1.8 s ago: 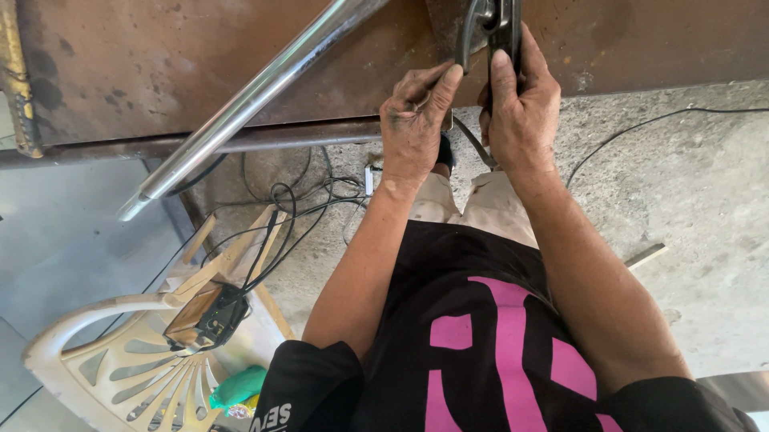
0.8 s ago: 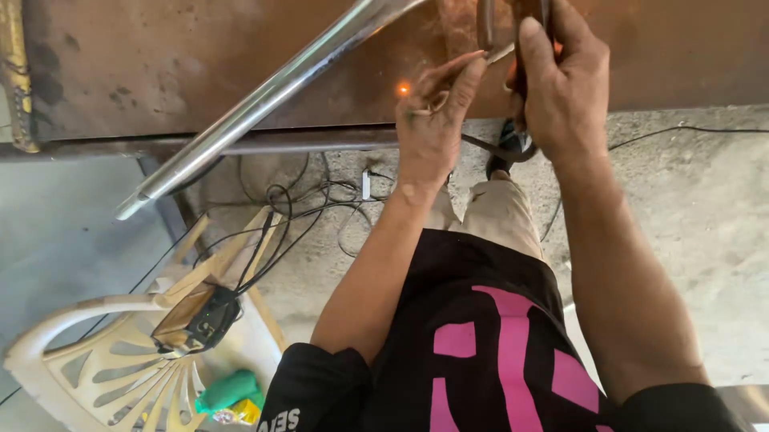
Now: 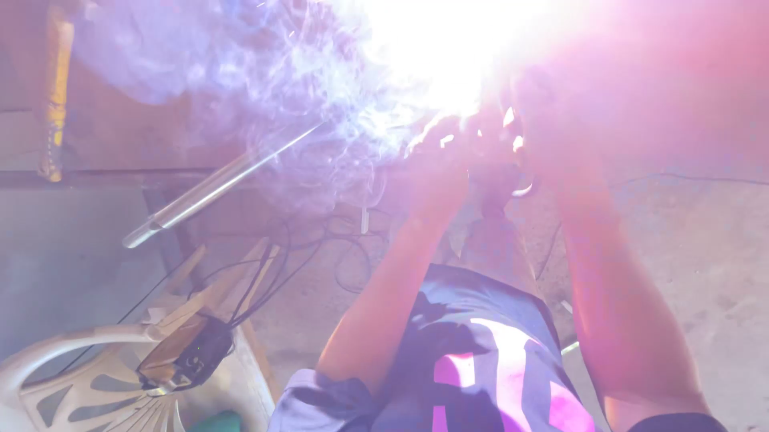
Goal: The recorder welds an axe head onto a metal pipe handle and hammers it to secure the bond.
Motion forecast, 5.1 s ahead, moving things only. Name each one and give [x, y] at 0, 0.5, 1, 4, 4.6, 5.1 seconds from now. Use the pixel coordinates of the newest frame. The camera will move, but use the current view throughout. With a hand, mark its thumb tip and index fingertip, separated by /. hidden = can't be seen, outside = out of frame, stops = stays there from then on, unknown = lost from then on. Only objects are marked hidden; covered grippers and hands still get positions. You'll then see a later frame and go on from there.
black welding electrode holder: [520, 87] [527, 91] [519, 216] [219, 383] stops
left hand: [464, 146]/[467, 122] [490, 142]/[490, 134] [520, 273]/[520, 255] [154, 386]/[163, 379] [132, 378]/[137, 381] [149, 272]/[113, 253]
right hand: [518, 77]/[511, 63] [532, 117]/[524, 98] [505, 243]/[516, 217] [371, 331]/[389, 325] [335, 370]/[351, 358] [354, 351]/[368, 337]

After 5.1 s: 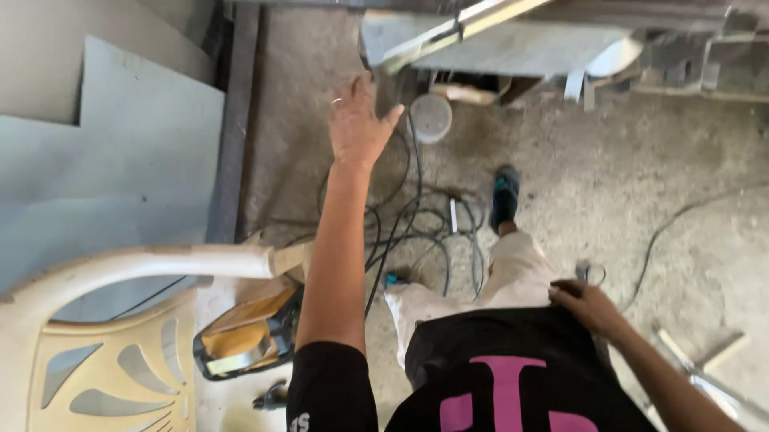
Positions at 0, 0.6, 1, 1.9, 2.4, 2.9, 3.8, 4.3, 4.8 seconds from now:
metal ground clamp: [415, 49] [397, 55] [273, 210] hidden hidden hidden hidden hidden hidden
left hand: [397, 108]/[363, 77] [385, 88]/[357, 83] [309, 232]/[296, 222] [341, 154]/[354, 147] unknown
right hand: [556, 293]/[558, 287] [686, 296]/[678, 304] [610, 289]/[602, 286] [608, 265]/[606, 267] [700, 216]/[690, 224] [690, 174]/[681, 176] unknown

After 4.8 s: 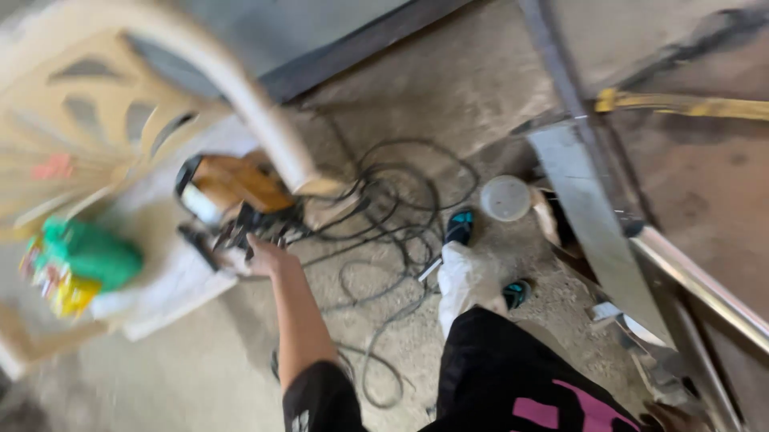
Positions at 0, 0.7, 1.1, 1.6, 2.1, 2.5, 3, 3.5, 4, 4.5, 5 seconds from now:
axe with shiny metal pipe handle: [703, 286] [703, 286] [703, 286] [742, 317] [719, 347] [611, 348] [608, 345] [613, 350] [614, 349] [614, 357] [614, 368]
yellow-handled hammer: [685, 104] [715, 98] outside outside outside outside outside outside [729, 428] outside outside
left hand: [248, 234]/[254, 237] [694, 132]/[674, 105] outside outside [723, 411]/[719, 389] outside/[608, 424] [579, 397]/[566, 369] [581, 386]/[574, 371] [577, 389]/[570, 371] [579, 396]/[569, 380] [578, 418]/[567, 399]
right hand: [643, 416]/[641, 411] [611, 423]/[605, 419] outside outside outside outside outside outside outside outside outside

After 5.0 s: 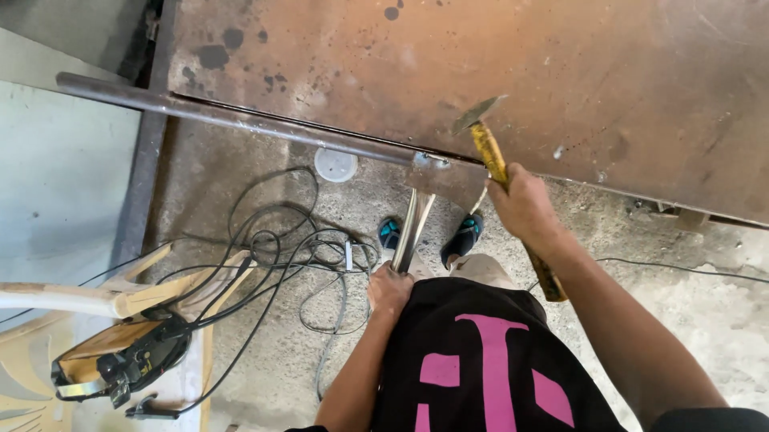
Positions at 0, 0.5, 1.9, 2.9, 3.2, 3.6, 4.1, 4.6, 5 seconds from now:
axe with shiny metal pipe handle: [419, 212] [419, 212] [422, 215] [421, 212] [418, 208] [436, 225] [421, 211] stops
yellow-handled hammer: [507, 186] [493, 197] [504, 175] [496, 207] [605, 202] [587, 245] [541, 222] [519, 185] [536, 181]
left hand: [405, 273]/[396, 268] [406, 272]/[398, 269] [411, 277]/[397, 276] [411, 279]/[395, 274] [407, 269]/[386, 255] [428, 276]/[422, 283] [421, 257]/[410, 262] [421, 257]/[407, 251] [420, 256]/[402, 251]
right hand: [488, 184]/[502, 184] [495, 175]/[507, 179] [487, 190]/[501, 189] [489, 204]/[503, 199] [586, 200]/[588, 204] [575, 235]/[576, 237] [531, 215]/[531, 222] [505, 183]/[522, 188] [516, 184]/[526, 193]

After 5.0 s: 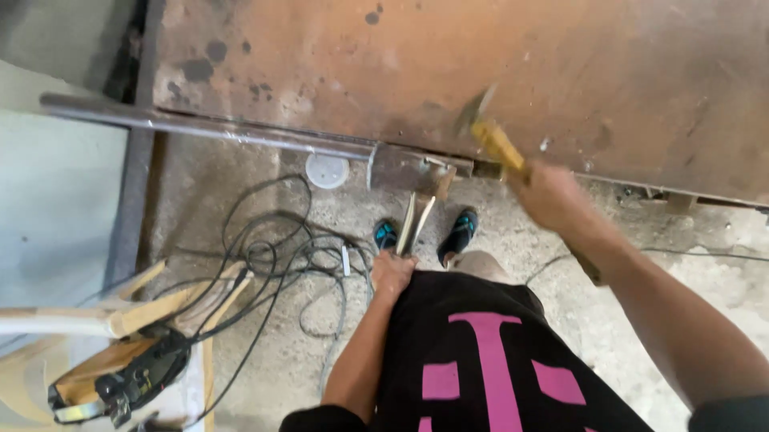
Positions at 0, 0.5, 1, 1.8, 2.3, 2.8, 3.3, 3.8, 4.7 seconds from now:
axe with shiny metal pipe handle: [417, 211] [420, 212] [421, 211] [419, 212] [420, 210] [418, 210] [418, 204] [397, 125] outside
yellow-handled hammer: [524, 174] [522, 141] [503, 193] [518, 190] [506, 201] [500, 188] [514, 173] [548, 86] [568, 93]
left hand: [416, 257]/[399, 253] [416, 260]/[404, 256] [416, 264]/[400, 261] [412, 264]/[398, 264] [411, 265]/[400, 261] [408, 265]/[393, 266] [404, 261]/[393, 256] [409, 166]/[395, 168] [538, 42]/[522, 58]
right hand: [505, 178]/[516, 187] [502, 159]/[511, 170] [497, 194]/[510, 202] [501, 202]/[518, 207] [493, 210]/[510, 214] [485, 202]/[502, 206] [505, 187]/[518, 190] [515, 125]/[523, 101] [458, 163]/[467, 157]

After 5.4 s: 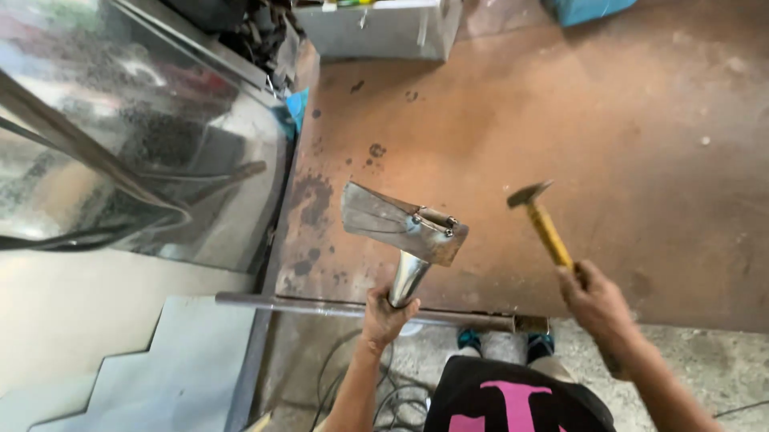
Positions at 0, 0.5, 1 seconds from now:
yellow-handled hammer: [562, 260] [515, 272] [485, 263]
left hand: [419, 301]/[406, 300] [420, 313]/[412, 316] [414, 318]/[407, 323]
right hand: [562, 272]/[565, 282] [534, 294]/[543, 319] [492, 280]/[498, 290]

